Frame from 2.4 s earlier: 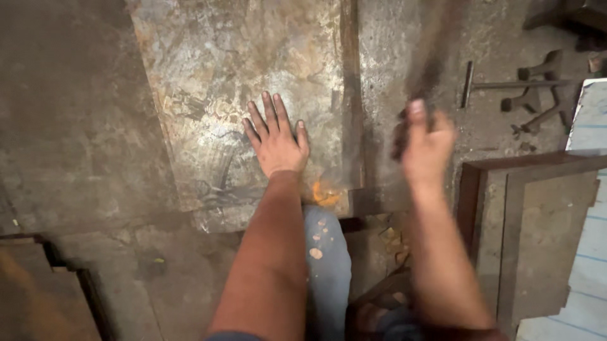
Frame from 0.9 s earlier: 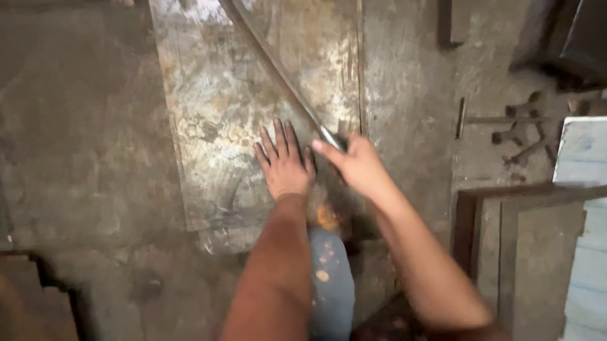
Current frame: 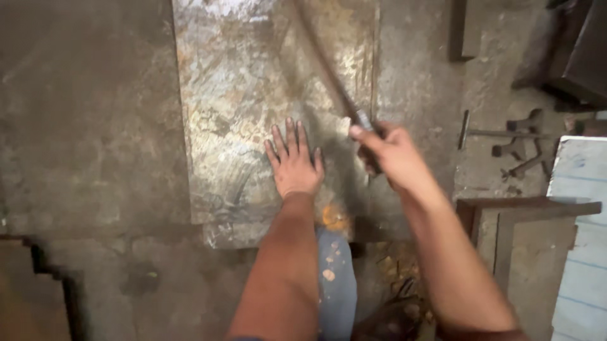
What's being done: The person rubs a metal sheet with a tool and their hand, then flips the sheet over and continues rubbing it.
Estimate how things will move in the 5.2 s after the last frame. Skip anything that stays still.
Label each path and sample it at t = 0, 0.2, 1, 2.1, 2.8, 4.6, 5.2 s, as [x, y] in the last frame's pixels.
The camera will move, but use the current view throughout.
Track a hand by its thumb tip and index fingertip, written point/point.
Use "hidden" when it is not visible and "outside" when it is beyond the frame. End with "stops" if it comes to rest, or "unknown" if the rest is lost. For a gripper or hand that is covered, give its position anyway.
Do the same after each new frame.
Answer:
rusty metal sheet with notched corners: [277, 114] [278, 117] [281, 124] [278, 135] [279, 139] [284, 144] [287, 138]
long curved flat metal bar tool: [332, 81] [506, 35] [349, 169] hidden [559, 158] [555, 192] [411, 161]
left hand: [318, 149]/[298, 120] [318, 149]/[298, 121] [318, 144]/[299, 117] [320, 160]/[300, 131] [311, 162]/[299, 132] [316, 157]/[304, 129] [318, 157]/[306, 127]
right hand: [359, 123]/[364, 132] [471, 75]/[471, 65] [362, 224]/[371, 229] [462, 119]/[482, 119] [516, 193]/[498, 197] [555, 217]/[515, 196] [399, 211]/[404, 224]

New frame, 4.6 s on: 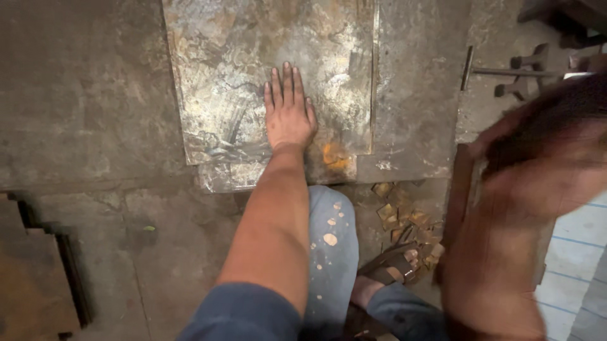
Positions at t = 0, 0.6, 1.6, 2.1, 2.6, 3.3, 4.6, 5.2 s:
rusty metal sheet with notched corners: [272, 85] [275, 78] [272, 109] [273, 109] [273, 123] [271, 122] [281, 108] [281, 62]
long curved flat metal bar tool: [560, 109] [408, 105] [547, 172] [408, 175] [376, 142] [540, 249] [420, 225] outside
left hand: [307, 100]/[294, 68] [309, 99]/[295, 66] [302, 104]/[289, 72] [301, 102]/[289, 69] [300, 109]/[289, 76] [302, 93]/[285, 73] [282, 91]/[273, 55] [329, 97]/[302, 39]
right hand: [557, 136]/[517, 118] [393, 158]/[399, 173] [430, 134]/[428, 145] [388, 228]/[390, 231] [372, 184]/[382, 183] [440, 198]/[442, 200] [406, 260]/[399, 269] [554, 244]/[537, 257]

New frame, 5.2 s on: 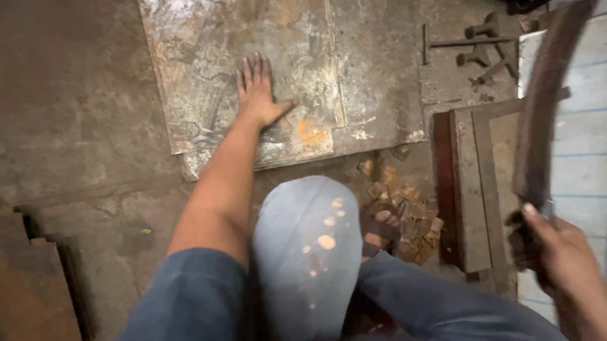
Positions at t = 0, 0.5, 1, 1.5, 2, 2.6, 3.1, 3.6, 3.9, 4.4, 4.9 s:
rusty metal sheet with notched corners: [247, 78] [243, 54] [245, 53] [242, 54] [243, 44] [239, 18] outside outside outside [238, 4] [235, 36]
long curved flat metal bar tool: [541, 123] outside outside outside outside [427, 93] [402, 69] stops
left hand: [295, 103]/[263, 55] [295, 98]/[251, 38] [296, 100]/[252, 38] [294, 100]/[250, 35] [294, 98]/[250, 33] [294, 85]/[248, 21] [296, 86]/[243, 13] [290, 92]/[243, 23] [290, 91]/[243, 22] [294, 85]/[253, 17] [146, 51]/[118, 51]
right hand: [529, 210]/[518, 227] [446, 26]/[469, 10] [457, 4]/[455, 18] [390, 46]/[400, 60] outside [426, 148]/[437, 151] [333, 67]/[350, 29] outside outside outside outside/[348, 16]

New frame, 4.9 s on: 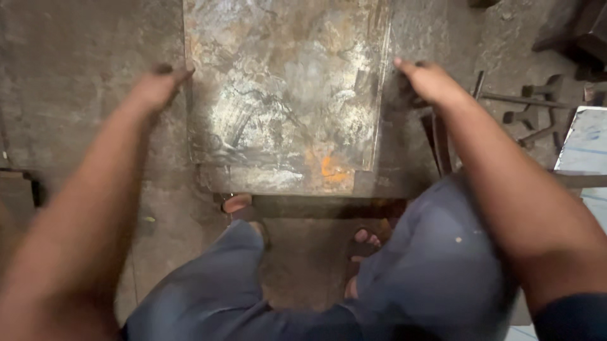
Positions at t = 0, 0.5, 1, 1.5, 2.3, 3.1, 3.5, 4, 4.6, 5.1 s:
rusty metal sheet with notched corners: [286, 76] [286, 59] [279, 20] [276, 12] [231, 26] [260, 44] [107, 31] [201, 38] [203, 36] [164, 45]
left hand: [198, 75]/[170, 67] [183, 82]/[181, 87] [169, 51]/[164, 78] [155, 37]/[152, 70] [137, 100]/[139, 125] [116, 66]/[166, 50] outside [97, 75]/[90, 67] [90, 75]/[83, 67] [97, 104]/[113, 90]
right hand: [399, 60]/[402, 77] [390, 57]/[392, 76] [379, 25]/[370, 42] [370, 0]/[380, 5] [317, 7]/[320, 5] outside [255, 80]/[226, 70] [397, 59]/[430, 38] [413, 65]/[436, 56] [395, 64]/[431, 47]

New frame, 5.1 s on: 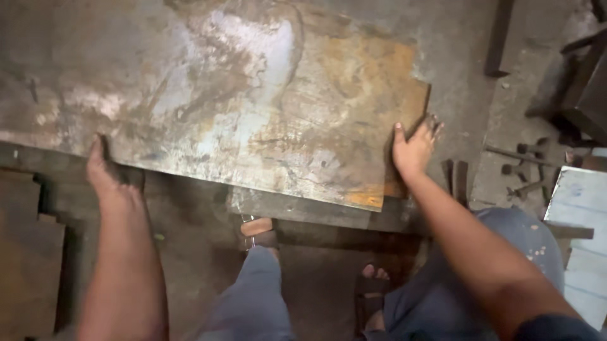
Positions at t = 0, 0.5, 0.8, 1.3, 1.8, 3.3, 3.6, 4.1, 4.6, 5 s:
rusty metal sheet with notched corners: [180, 85] [204, 89] [219, 90] [243, 98] [248, 93] [271, 92] [269, 86] [268, 90] [275, 88] [276, 87]
long curved flat metal bar tool: [461, 185] [461, 185] [461, 185] [461, 185] [461, 185] [545, 180] [464, 140] [456, 163] [434, 169] [471, 191]
left hand: [99, 133]/[119, 119] [145, 126]/[112, 133] [311, 153]/[310, 121] [402, 130]/[394, 95] [410, 136]/[411, 104] [406, 131]/[414, 100] [408, 131]/[415, 102] [406, 130]/[414, 100] stops
right hand: [397, 127]/[431, 117] [398, 133]/[437, 122] [410, 128]/[450, 117] [411, 129]/[451, 119] [428, 140]/[461, 124] [508, 224]/[500, 225] [443, 174]/[454, 182] [445, 216]/[443, 211] [432, 216]/[446, 218] [443, 239]/[445, 236]

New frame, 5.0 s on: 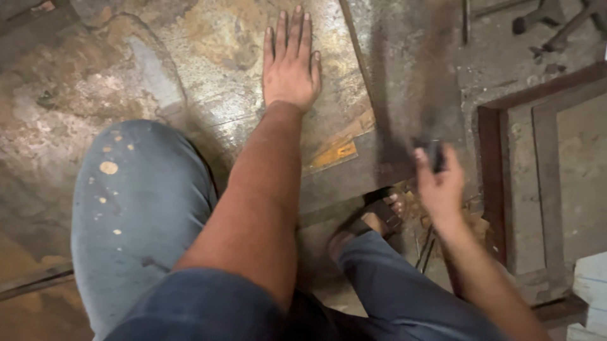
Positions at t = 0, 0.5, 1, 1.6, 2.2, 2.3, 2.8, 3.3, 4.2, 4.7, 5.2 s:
rusty metal sheet with notched corners: [152, 99] [149, 104] [143, 105] [149, 105] [150, 104] [149, 106] [150, 108] [153, 108] [151, 114] [155, 115] hidden
long curved flat metal bar tool: [432, 81] [451, 63] [438, 77] [432, 117] [410, 136] [400, 137] [373, 135] [501, 123] [552, 182] [440, 127] [419, 134]
left hand: [315, 54]/[305, 14] [313, 54]/[304, 13] [312, 54]/[302, 12] [310, 49]/[297, 14] [308, 53]/[295, 23] [306, 51]/[294, 26] [306, 51]/[295, 32] [307, 53]/[297, 34] [308, 55]/[296, 34] [305, 54]/[297, 39] unknown
right hand: [420, 151]/[427, 145] [422, 115]/[444, 108] [424, 142]/[429, 131] [414, 162]/[435, 154] [404, 192]/[408, 190] [405, 199]/[407, 197] [391, 195]/[405, 190] [463, 186]/[468, 178] [487, 176]/[493, 167] [420, 187]/[432, 183] [417, 192]/[442, 192]

